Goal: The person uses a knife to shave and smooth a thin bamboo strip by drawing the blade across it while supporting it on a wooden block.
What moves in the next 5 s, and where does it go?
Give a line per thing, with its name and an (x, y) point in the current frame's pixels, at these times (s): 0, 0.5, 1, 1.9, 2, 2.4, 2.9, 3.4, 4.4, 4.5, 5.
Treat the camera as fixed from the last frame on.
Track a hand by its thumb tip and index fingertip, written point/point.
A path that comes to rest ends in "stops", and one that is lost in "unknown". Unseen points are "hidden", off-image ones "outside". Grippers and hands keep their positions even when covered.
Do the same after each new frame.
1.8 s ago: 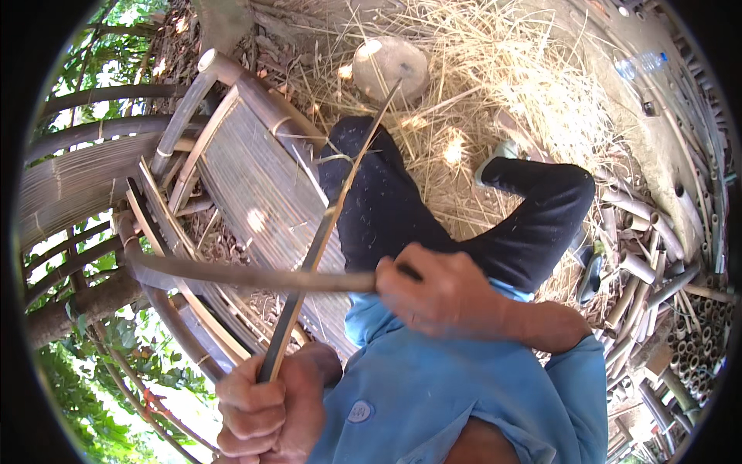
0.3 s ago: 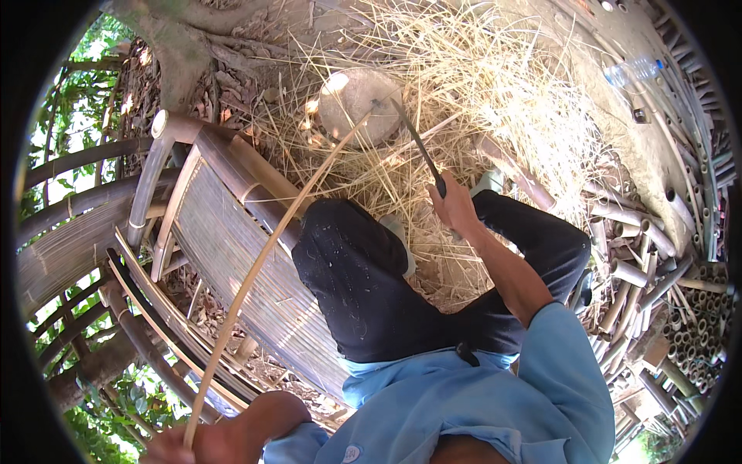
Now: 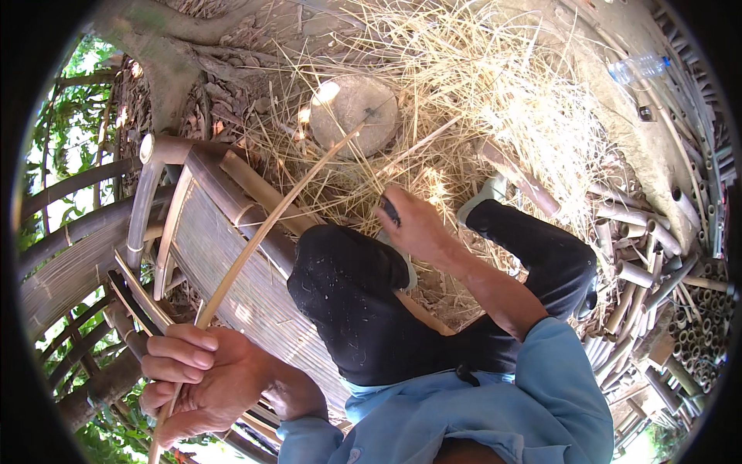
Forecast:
large knife with black handle: (369, 180) (299, 206) (403, 134) (390, 132) (387, 133) (380, 141) (347, 141) (365, 150) (387, 135) (385, 131) (390, 134)
thin bamboo strip with dark skin: (253, 246) (279, 210) (265, 230) (283, 182) (288, 181) (295, 185) (296, 194) (292, 203) (292, 196) (280, 195) (254, 192)
left hand: (177, 453)/(173, 390) (164, 446)/(180, 390) (121, 391)/(147, 372) (92, 372)/(124, 352) (98, 376)/(125, 351) (92, 404)/(128, 355) (127, 457)/(161, 384) (134, 388)/(160, 378) (96, 420)/(135, 375) (83, 390)/(115, 360) (60, 330)/(76, 314)
right hand: (379, 213)/(391, 204) (357, 222)/(363, 215) (392, 154)/(401, 162) (407, 164)/(412, 151) (401, 166)/(404, 157) (397, 158)/(400, 157) (382, 179)/(388, 171) (389, 176)/(390, 167) (399, 163)/(407, 157) (402, 165)/(409, 156) (403, 168)/(411, 158)

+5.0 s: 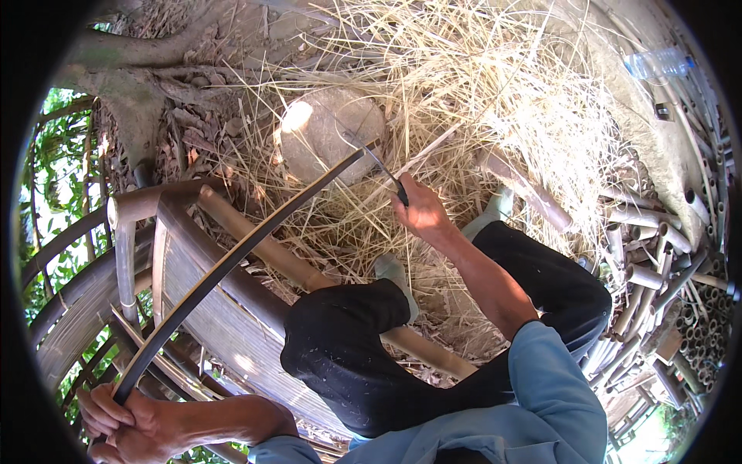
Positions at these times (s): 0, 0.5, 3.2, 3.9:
large knife with black handle: (376, 160) (373, 159) (380, 153) (460, 97)
thin bamboo strip with dark skin: (225, 264) (205, 265) (276, 249) (256, 310)
right hand: (395, 200)/(403, 188) (392, 201)/(400, 189) (374, 183)/(389, 171) (417, 133)/(429, 130)

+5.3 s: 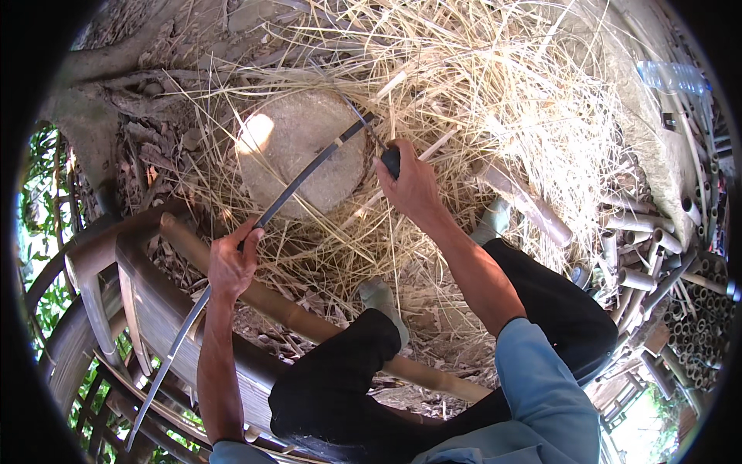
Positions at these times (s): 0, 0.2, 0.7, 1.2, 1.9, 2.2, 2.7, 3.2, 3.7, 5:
large knife with black handle: (370, 130) (369, 137) (374, 129) (375, 133) (350, 134) (347, 155) (368, 158) (358, 129) (412, 101) (374, 299)
thin bamboo strip with dark skin: (243, 244) (242, 246) (244, 242) (239, 245) (228, 270) (210, 281) (226, 268) (228, 263) (229, 264) (188, 354)
left hand: (258, 229)/(254, 219) (256, 232)/(252, 223) (260, 227)/(259, 219) (262, 229)/(261, 223) (249, 255)/(243, 240) (230, 266)/(223, 253) (243, 252)/(238, 253) (242, 249)/(235, 248) (238, 253)/(230, 253) (172, 411)/(178, 399)
right hand: (379, 165)/(393, 149) (370, 165)/(386, 150) (371, 165)/(390, 151) (371, 165)/(388, 153) (369, 187)/(390, 170) (367, 208)/(387, 186) (379, 194)/(393, 179) (370, 169)/(386, 155) (373, 183)/(396, 163) (479, 366)/(511, 343)

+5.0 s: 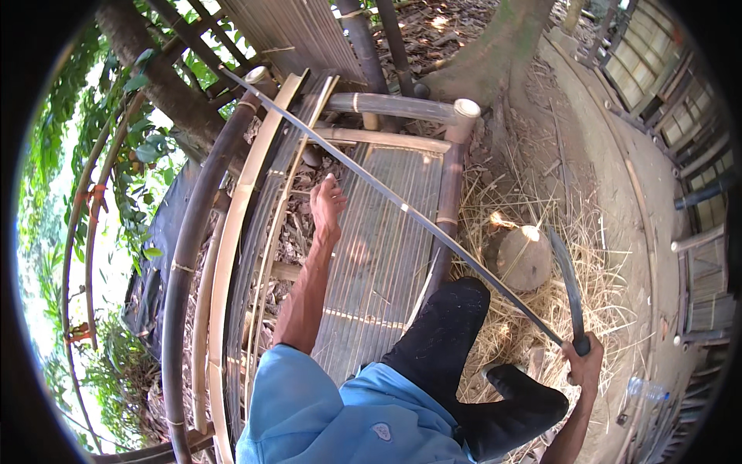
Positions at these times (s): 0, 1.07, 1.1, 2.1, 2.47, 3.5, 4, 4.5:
large knife with black handle: (574, 299) (586, 245) (591, 246) (650, 265) (640, 299) (530, 295) (533, 313) (527, 290)
thin bamboo strip with dark skin: (403, 206) outside (558, 4) (517, 302) (572, 260) (517, 264) (500, 260) (487, 256)
left hand: (331, 176)/(330, 183) (337, 114)/(371, 67) (347, 146)/(378, 99) (468, 324)/(502, 311) (572, 273)/(603, 261) (496, 141)/(529, 179) unknown
right hand: (564, 346)/(575, 344) (563, 265)/(554, 266) (567, 263)/(557, 265) (640, 252)/(628, 245) (644, 294)/(631, 288) (522, 307)/(512, 312) (522, 323)/(528, 327) (518, 306)/(526, 305)

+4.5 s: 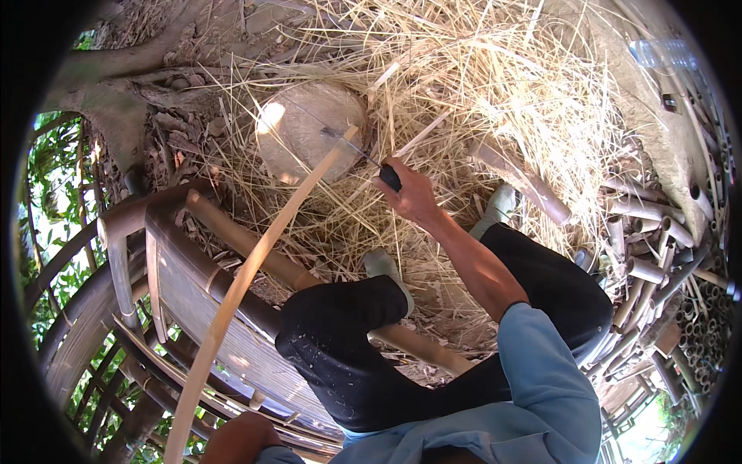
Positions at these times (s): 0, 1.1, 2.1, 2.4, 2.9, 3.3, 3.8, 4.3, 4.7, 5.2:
large knife with black handle: (362, 152) (356, 133) (183, 232) (154, 323) (175, 324) (210, 302) (228, 314) (230, 310) (233, 306) (236, 309)
thin bamboo strip with dark skin: (241, 284) (293, 263) outside outside outside (261, 457) (264, 446) (262, 451) (260, 440) (278, 419)
right hand: (377, 180)/(386, 162) (369, 163)/(383, 151) (265, 315)/(253, 260) (261, 381)/(233, 340) (231, 352)/(208, 329) (267, 330)/(251, 303) (276, 339)/(265, 313) (278, 335)/(269, 308) stops

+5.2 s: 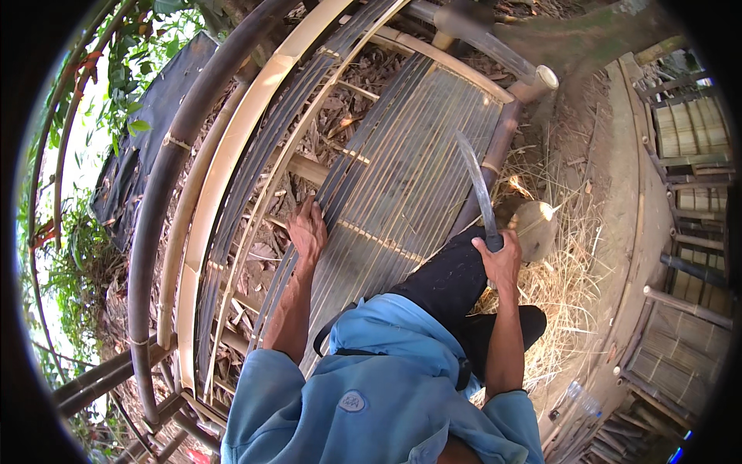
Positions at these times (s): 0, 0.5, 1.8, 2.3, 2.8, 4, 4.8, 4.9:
large knife with black handle: (481, 194) (486, 196) (566, 225) (590, 277) (592, 292) (511, 315) (520, 288) (485, 321)
thin bamboo strip with dark skin: (315, 211) (346, 195) (346, 195) (346, 195) (346, 195) hidden hidden hidden
thin bamboo strip with dark skin: hidden (263, 164) (501, 30) hidden hidden (547, 355) (537, 337) (528, 334)
left hand: (316, 206)/(311, 197) (286, 190)/(279, 184) (474, 50)/(440, 57) unknown
right hand: (475, 241)/(495, 236) (480, 245)/(498, 242) (532, 255)/(538, 257) (565, 283)/(564, 284) (590, 289)/(577, 278) (496, 359)/(507, 352) (487, 346)/(501, 338) (481, 355)/(496, 347)

